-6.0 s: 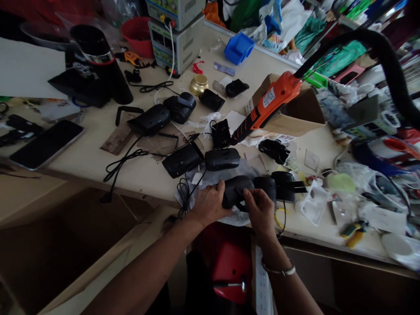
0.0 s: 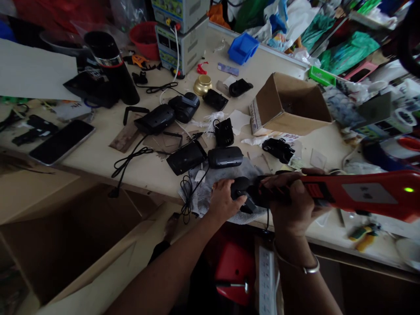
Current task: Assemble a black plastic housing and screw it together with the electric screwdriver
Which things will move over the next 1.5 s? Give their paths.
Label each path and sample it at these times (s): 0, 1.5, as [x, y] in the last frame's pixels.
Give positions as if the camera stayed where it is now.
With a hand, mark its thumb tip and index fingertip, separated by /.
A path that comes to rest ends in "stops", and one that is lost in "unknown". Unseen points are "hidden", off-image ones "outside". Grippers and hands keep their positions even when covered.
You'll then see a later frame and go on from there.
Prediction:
orange electric screwdriver: [349, 192] [367, 200]
right hand: [291, 180]/[305, 173] [298, 186]/[314, 177]

